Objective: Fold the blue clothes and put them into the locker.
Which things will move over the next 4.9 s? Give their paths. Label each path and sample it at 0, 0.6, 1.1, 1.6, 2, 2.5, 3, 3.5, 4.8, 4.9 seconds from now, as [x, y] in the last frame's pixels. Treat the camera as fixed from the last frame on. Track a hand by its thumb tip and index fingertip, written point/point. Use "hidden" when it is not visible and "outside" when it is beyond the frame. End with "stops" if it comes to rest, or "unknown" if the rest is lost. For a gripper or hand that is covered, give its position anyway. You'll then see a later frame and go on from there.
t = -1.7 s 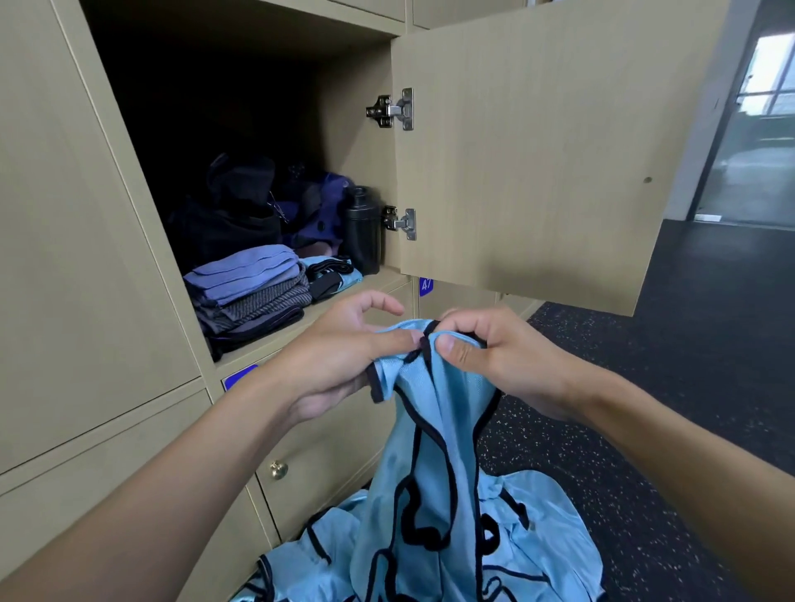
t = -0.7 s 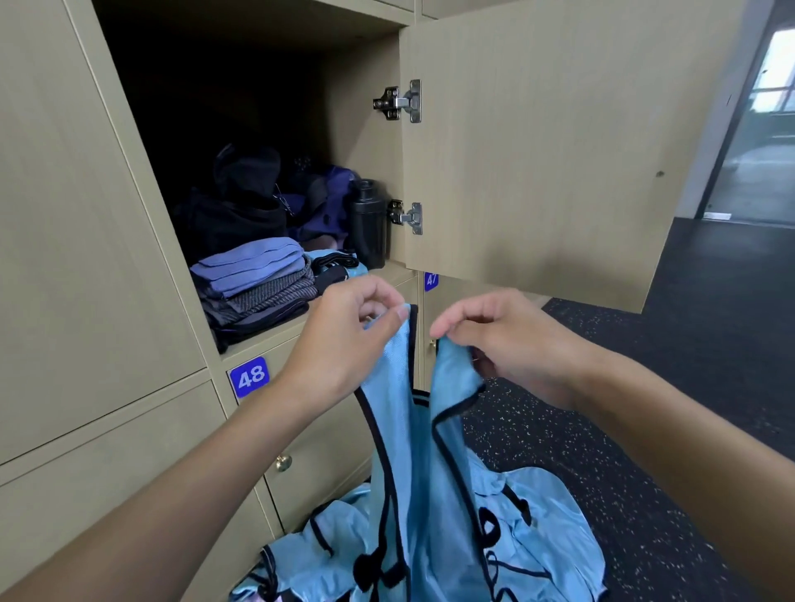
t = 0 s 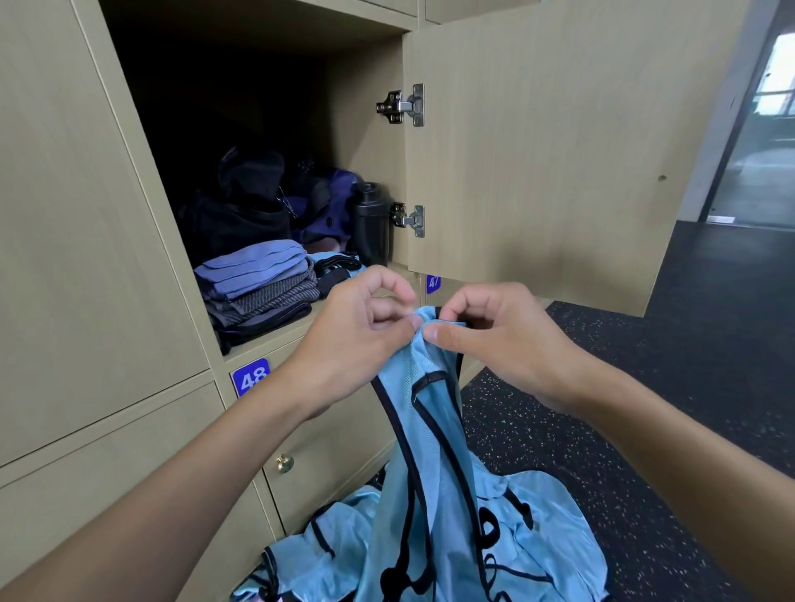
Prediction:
light blue sports bib with black trim: [429, 459] [472, 378] [495, 363] [472, 365] [461, 390] [456, 394] [470, 375] [485, 394] [477, 397] [484, 406]
left hand: [418, 319]/[416, 307] [475, 266]/[441, 270] [440, 200]/[432, 177] [428, 207]/[388, 176] [429, 253]/[382, 186] [453, 273]/[402, 204] [459, 269]/[384, 199] [476, 324]/[383, 249] [439, 367]/[402, 255] [417, 349]/[384, 250]
right hand: [423, 333]/[441, 342] [468, 218]/[492, 234] [498, 203]/[510, 204] [487, 249]/[520, 162] [470, 286]/[501, 187] [474, 294]/[495, 194] [459, 320]/[506, 211] [487, 294]/[517, 206] [485, 294]/[532, 219] [492, 295]/[533, 222]

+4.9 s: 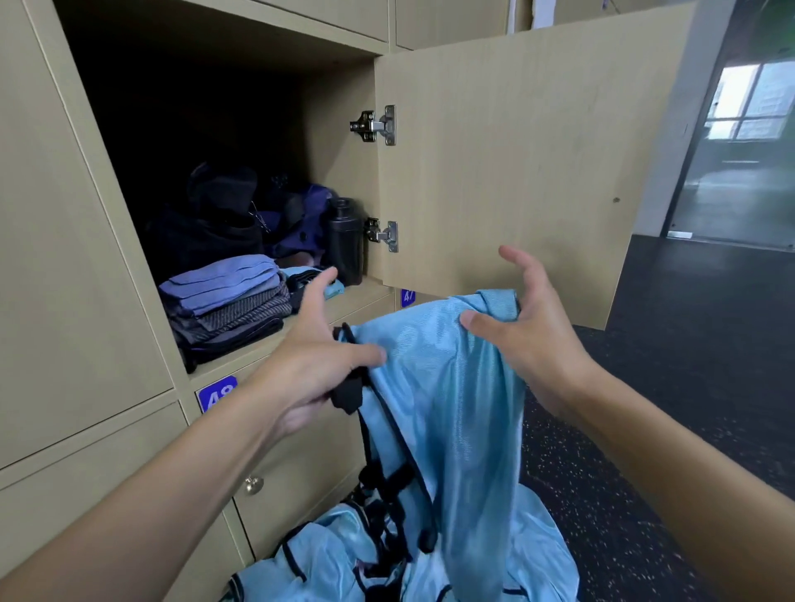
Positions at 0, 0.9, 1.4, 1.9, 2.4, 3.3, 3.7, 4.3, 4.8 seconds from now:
light blue sports bib with black trim: [450, 422] [406, 435] [441, 454] [423, 444] [439, 457] [390, 438] [413, 433] [426, 372] [418, 356]
left hand: [384, 366]/[352, 268] [373, 362]/[353, 303] [369, 407]/[378, 378] [353, 354]/[341, 373] [373, 348]/[363, 375] [364, 287]/[369, 286] [431, 382]/[366, 275] [434, 372]/[363, 266] [385, 320]/[363, 286]
right hand: [457, 312]/[495, 242] [459, 347]/[481, 279] [466, 355]/[462, 321] [474, 349]/[497, 365] [472, 344]/[501, 360] [389, 410]/[405, 322] [427, 323]/[453, 273] [435, 355]/[430, 326] [431, 369]/[461, 255]

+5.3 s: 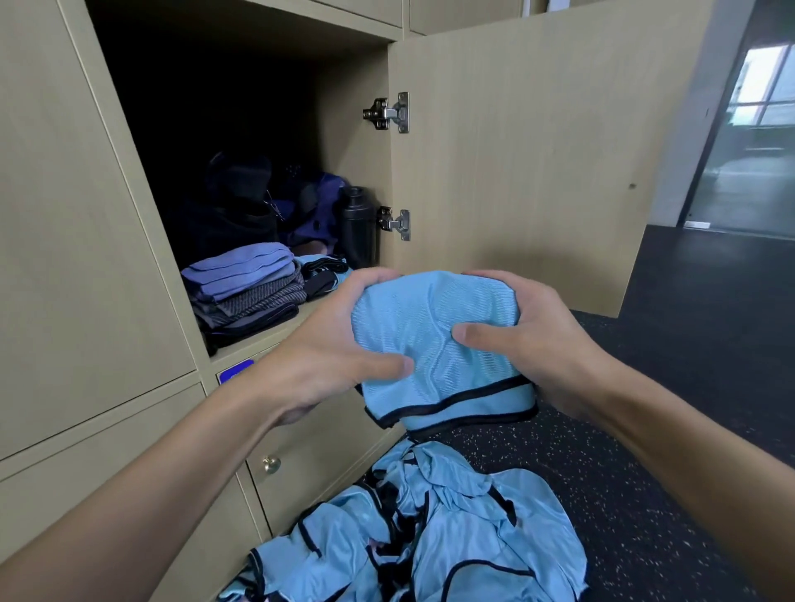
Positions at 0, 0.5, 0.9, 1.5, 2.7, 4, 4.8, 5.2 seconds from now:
light blue sports bib with black trim: [441, 348] [423, 320] [363, 262] [330, 247] [310, 252] [314, 254] [321, 251] [321, 251]
left hand: [411, 369]/[408, 278] [383, 321]/[374, 313] [340, 265]/[341, 261] [308, 251]/[296, 235] [299, 278]/[290, 250] [298, 271]/[288, 255] [359, 518]/[355, 506] [389, 508]/[389, 495]
right hand: [449, 332]/[449, 280] [425, 292]/[419, 275] [373, 256]/[377, 232] [332, 233]/[362, 201] [302, 258]/[311, 235] [308, 262]/[324, 240] [414, 542]/[421, 523] [423, 547]/[428, 528]

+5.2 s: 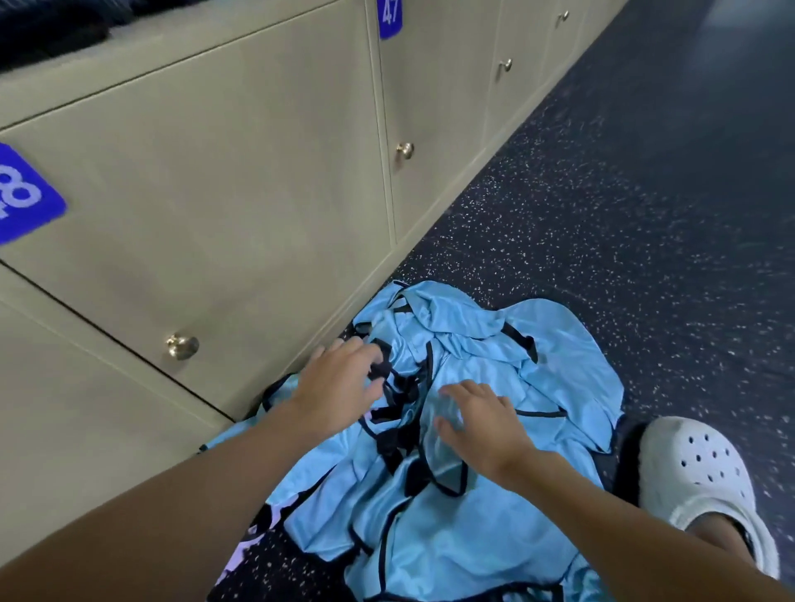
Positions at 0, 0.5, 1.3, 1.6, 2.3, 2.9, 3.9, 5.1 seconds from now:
light blue sports bib with black trim: [466, 521] [466, 521] [475, 511] [513, 483] outside [386, 503] [442, 501] [416, 571]
left hand: [383, 372]/[381, 354] [472, 366]/[467, 355] [460, 440]/[465, 439] [494, 295]/[509, 290] unknown
right hand: [434, 411]/[437, 385] [477, 407]/[469, 381] [516, 444]/[502, 399] [502, 365]/[512, 355] unknown

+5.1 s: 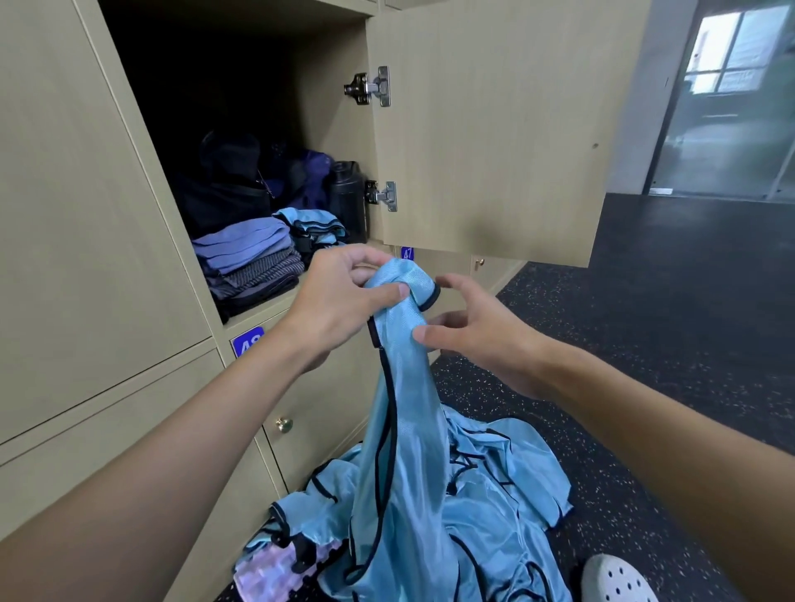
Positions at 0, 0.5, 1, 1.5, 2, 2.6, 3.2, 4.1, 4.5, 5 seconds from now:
light blue sports bib with black trim: [407, 447] [422, 454] [415, 449] [422, 447] [420, 454] [431, 461] [444, 447] [410, 459] [445, 453] [475, 449]
left hand: [404, 291]/[401, 272] [433, 335]/[418, 299] [408, 296]/[416, 283] [415, 315]/[421, 300] [436, 305]/[434, 273] [449, 316]/[445, 326] [442, 354]/[451, 356] [417, 337]/[431, 337] [425, 369]/[426, 362] [449, 361]/[449, 361]
right hand: [410, 333]/[427, 279] [435, 289]/[430, 279] [442, 305]/[437, 283] [455, 284]/[453, 300] [454, 291]/[469, 315] [460, 287]/[470, 312] [444, 278]/[483, 294] [422, 368]/[416, 320] [495, 299]/[526, 301] [458, 297]/[503, 313]

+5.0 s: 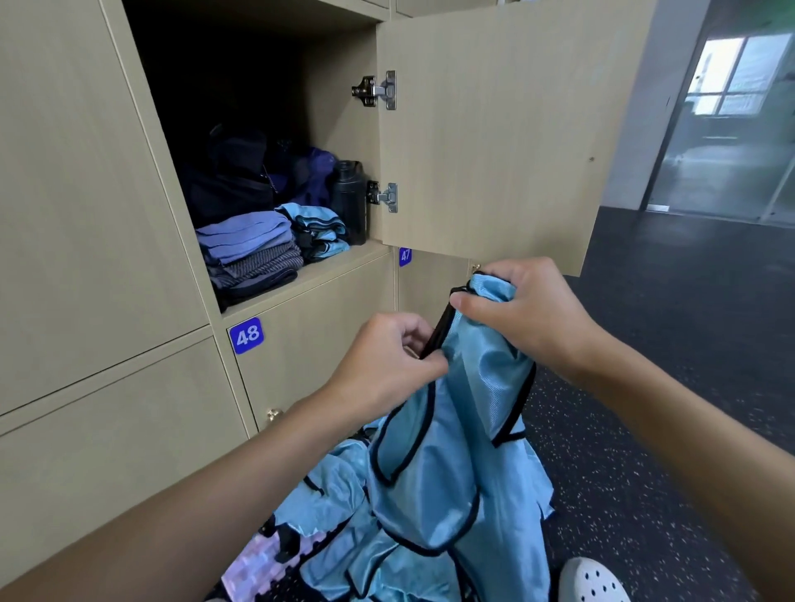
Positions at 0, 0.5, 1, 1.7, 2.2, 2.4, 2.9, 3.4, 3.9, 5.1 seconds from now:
light blue sports bib with black trim: [460, 441] [453, 426] [442, 457] [455, 444] [443, 434] [447, 428] [448, 429] [451, 435] [425, 453] [412, 421]
left hand: [440, 357]/[440, 357] [373, 365]/[375, 370] [402, 345]/[417, 325] [414, 316]/[423, 308] [391, 271]/[407, 277] [381, 271]/[389, 281] [388, 262]/[383, 280] [385, 287]/[385, 270] [463, 348]/[435, 320] [376, 273]/[404, 270]
right hand: [450, 295]/[493, 312] [529, 274]/[562, 296] [421, 348]/[432, 353] [424, 311]/[429, 316] [417, 321]/[428, 319] [444, 284]/[459, 302] [468, 272]/[442, 286] [451, 287]/[457, 284] [452, 305]/[428, 296] [434, 308]/[415, 306]

